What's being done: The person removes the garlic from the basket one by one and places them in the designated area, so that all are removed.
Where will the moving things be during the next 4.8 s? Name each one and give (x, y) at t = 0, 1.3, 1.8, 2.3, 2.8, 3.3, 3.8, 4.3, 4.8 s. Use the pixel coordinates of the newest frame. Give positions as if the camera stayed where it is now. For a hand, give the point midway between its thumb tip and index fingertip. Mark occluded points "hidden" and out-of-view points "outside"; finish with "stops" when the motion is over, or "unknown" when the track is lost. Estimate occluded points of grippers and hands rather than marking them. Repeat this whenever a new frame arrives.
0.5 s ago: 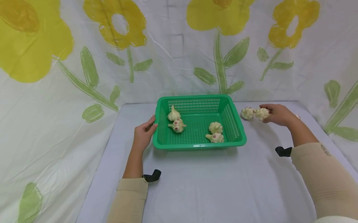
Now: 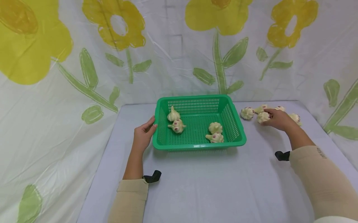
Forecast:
white garlic bulb with purple marks: (263, 117) (260, 119) stops
right hand: (260, 116) (257, 119) (256, 118) (255, 118) (255, 119) (256, 116) (254, 112) (243, 108) (224, 107)

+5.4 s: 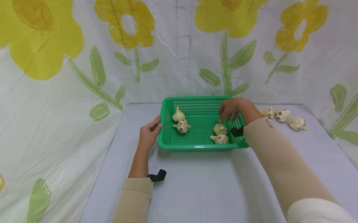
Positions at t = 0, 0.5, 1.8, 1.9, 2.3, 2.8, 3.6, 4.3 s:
white garlic bulb with purple marks: (220, 129) (220, 129) (220, 129) (220, 128) (218, 124) (215, 122) (222, 110) (238, 102)
right hand: (216, 118) (215, 120) (216, 129) (215, 129) (214, 124) (211, 122) (219, 110) (236, 103)

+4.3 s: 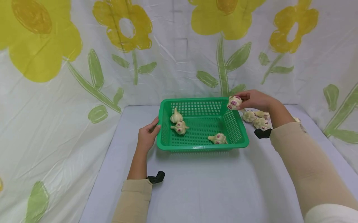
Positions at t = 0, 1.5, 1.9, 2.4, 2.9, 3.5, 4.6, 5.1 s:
white garlic bulb with purple marks: (234, 103) (280, 117) (279, 122) stops
right hand: (232, 103) (276, 117) (277, 121) (277, 122) (277, 123) (278, 124) (278, 118) (270, 120)

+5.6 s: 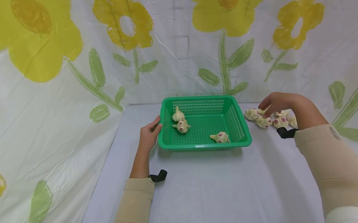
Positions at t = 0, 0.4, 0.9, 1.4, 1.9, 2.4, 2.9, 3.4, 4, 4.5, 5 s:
white garlic bulb with purple marks: (221, 138) (221, 138) (221, 138) (221, 138) (221, 138) (221, 139) (217, 137) (214, 134) (213, 123) (215, 114) (226, 104)
right hand: (258, 114) (239, 110) (221, 113) (216, 125) (215, 132) (216, 136) (214, 135) (212, 134) (209, 124) (210, 113) (223, 102)

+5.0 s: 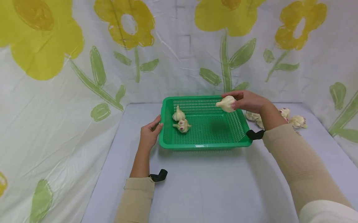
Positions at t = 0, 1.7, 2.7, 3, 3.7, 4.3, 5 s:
white garlic bulb with purple marks: (227, 104) (304, 127) (297, 132) stops
right hand: (224, 102) (300, 122) (294, 127) (294, 127) unknown

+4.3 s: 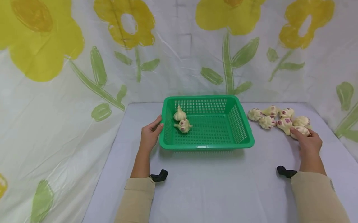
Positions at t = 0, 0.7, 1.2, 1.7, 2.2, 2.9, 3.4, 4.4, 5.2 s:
right hand: (298, 128) (301, 129) (305, 119) (272, 116) (243, 108) (201, 106) (186, 113) (177, 124) (178, 129)

